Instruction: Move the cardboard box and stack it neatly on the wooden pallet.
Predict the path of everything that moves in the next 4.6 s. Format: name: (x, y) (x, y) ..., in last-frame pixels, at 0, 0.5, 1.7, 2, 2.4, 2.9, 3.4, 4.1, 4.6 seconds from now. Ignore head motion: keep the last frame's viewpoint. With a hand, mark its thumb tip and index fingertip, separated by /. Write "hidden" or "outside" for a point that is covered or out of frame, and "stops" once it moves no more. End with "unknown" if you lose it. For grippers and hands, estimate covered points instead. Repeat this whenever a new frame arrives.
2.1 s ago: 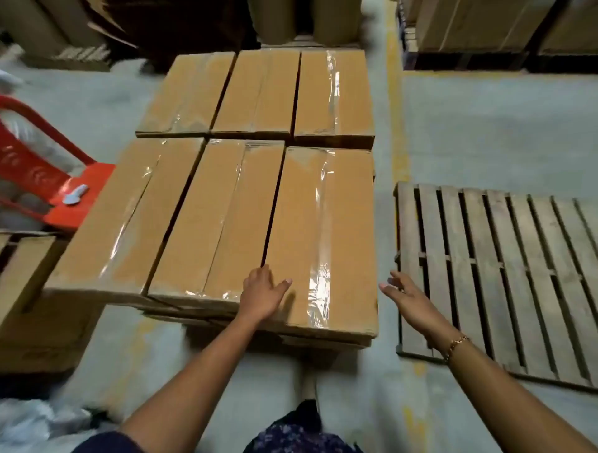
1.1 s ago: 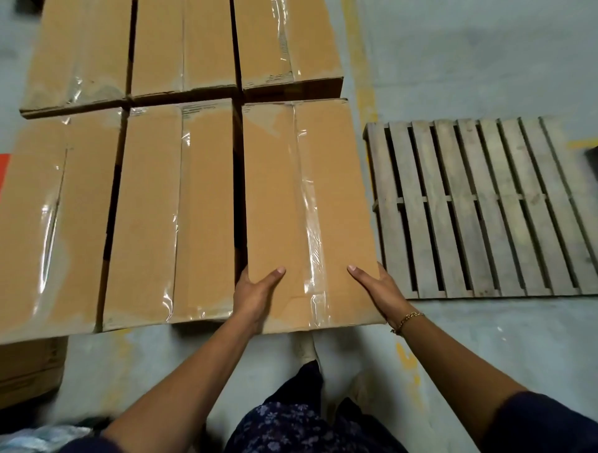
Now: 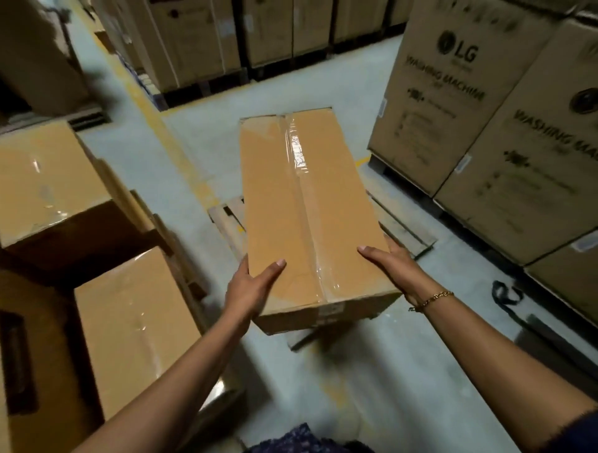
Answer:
taped brown cardboard box: (308, 210) (418, 167) (460, 115) (442, 107) (418, 107) (386, 123) (363, 140) (360, 157) (360, 156)
left hand: (282, 258)/(262, 251) (400, 203)/(369, 202) (463, 142)/(440, 149) (447, 133)/(425, 141) (422, 127)/(403, 136) (390, 141)/(374, 147) (363, 154)/(351, 157) (362, 169)/(349, 173) (361, 169)/(350, 172)
right hand: (360, 248)/(365, 235) (465, 195)/(461, 190) (493, 123)/(485, 123) (473, 116)/(466, 116) (445, 117)/(440, 117) (409, 126)/(405, 128) (383, 139)/(376, 142) (378, 157)/(373, 160) (378, 157)/(373, 159)

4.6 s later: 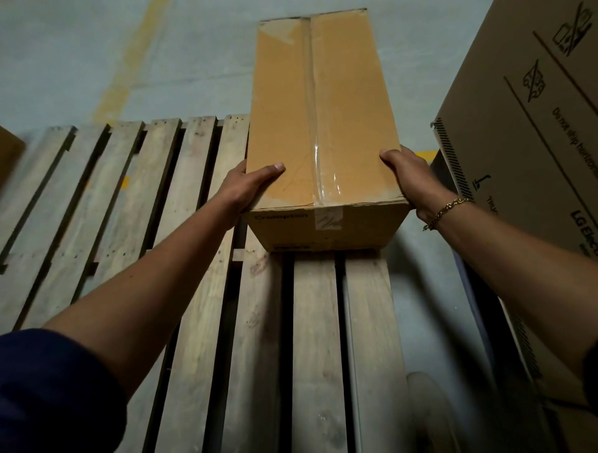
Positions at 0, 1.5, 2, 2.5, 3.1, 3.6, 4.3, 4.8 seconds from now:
taped brown cardboard box: (320, 121) (323, 141) (323, 139) (323, 139) (321, 143) stops
left hand: (282, 166)/(268, 164) (263, 215)/(278, 213) (248, 228)/(265, 221) (249, 227)/(266, 222) (250, 223)/(261, 220) (252, 224)/(260, 221) (249, 228)/(265, 226) (253, 222)/(265, 224)
right hand: (381, 148)/(378, 152) (399, 217)/(384, 215) (395, 212)/(380, 213) (404, 202)/(373, 210) (408, 202)/(380, 204) (406, 201)/(379, 202) (406, 203)/(384, 203) (404, 205)/(380, 209)

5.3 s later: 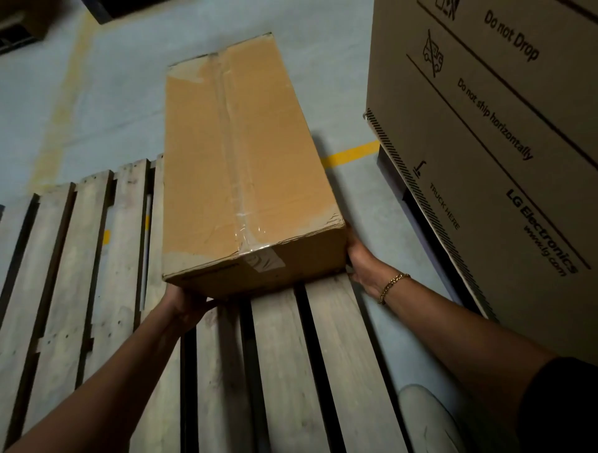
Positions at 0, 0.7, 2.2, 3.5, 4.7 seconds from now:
taped brown cardboard box: (241, 163) (248, 159) (259, 164) (259, 181) (259, 181)
left hand: (186, 264)/(208, 261) (194, 262)/(210, 258) (200, 278)/(217, 274) unknown
right hand: (342, 220)/(331, 219) (343, 211)/(326, 222) (342, 222)/(324, 232) unknown

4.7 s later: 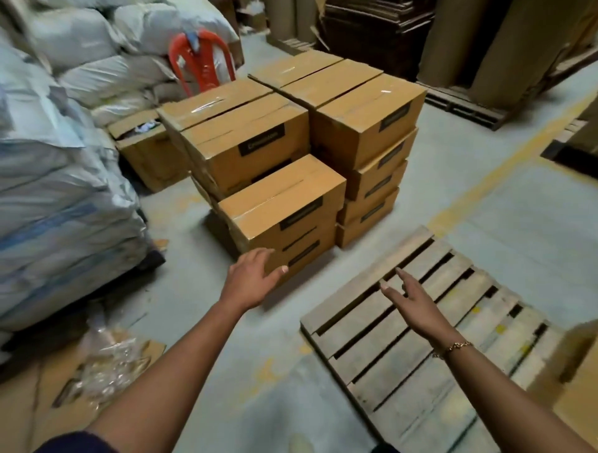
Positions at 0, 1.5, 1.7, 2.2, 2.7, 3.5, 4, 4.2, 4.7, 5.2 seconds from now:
taped brown cardboard box: (282, 198) (276, 176) (278, 179) (320, 199) (462, 303) (536, 361) (521, 367) (520, 367) (516, 375) (519, 380)
left hand: (284, 264)/(273, 249) (253, 190)/(247, 188) (252, 194)/(249, 193) (289, 213)/(286, 207) (403, 308)/(397, 296) (475, 354)/(466, 341) (474, 358)/(467, 347) (475, 356)/(469, 347) (479, 358)/(467, 346) (480, 362)/(468, 344)
right hand: (381, 283)/(395, 266) (274, 211)/(281, 224) (272, 215)/(279, 222) (312, 252)/(326, 257) (454, 360)/(467, 372) (533, 409)/(543, 411) (519, 405)/(534, 418) (522, 404)/(537, 420) (523, 403)/(537, 418) (519, 407)/(553, 417)

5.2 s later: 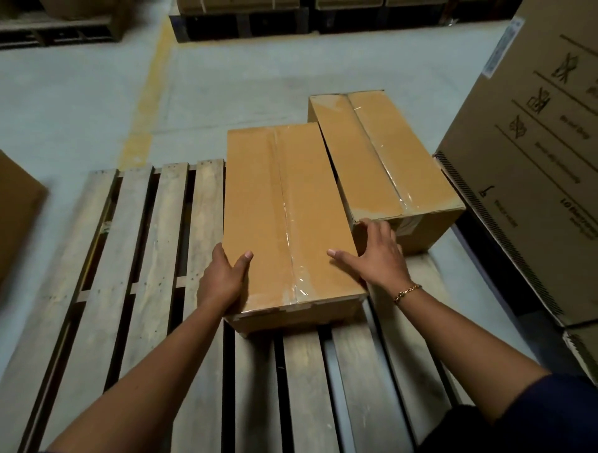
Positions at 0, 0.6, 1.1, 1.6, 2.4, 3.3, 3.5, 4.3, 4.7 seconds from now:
taped brown cardboard box: (288, 217) (288, 217) (290, 203) (291, 194) (288, 182) stops
left hand: (250, 250)/(225, 245) (272, 312)/(224, 249) (275, 284)/(239, 232) (276, 270)/(237, 221) (272, 244)/(239, 204) (270, 241)/(237, 199) (271, 241)/(237, 200) (256, 220)/(237, 212) (253, 222)/(242, 212)
right hand: (330, 252)/(361, 220) (333, 303)/(353, 224) (336, 273)/(359, 206) (341, 257)/(362, 207) (347, 235)/(361, 207) (337, 230)/(348, 200) stops

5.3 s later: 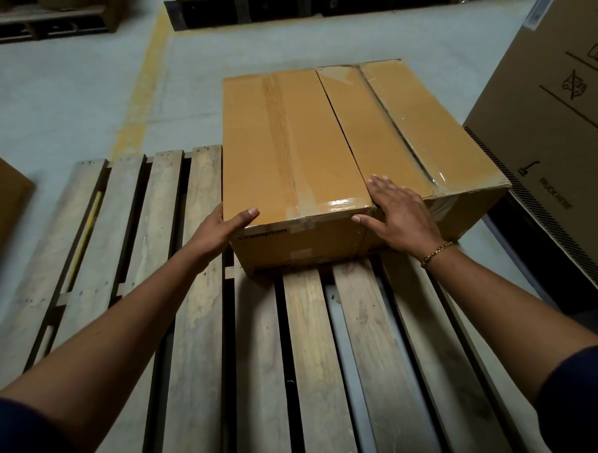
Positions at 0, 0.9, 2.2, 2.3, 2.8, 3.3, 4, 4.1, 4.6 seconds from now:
right hand: (356, 215)/(370, 178) outside unknown

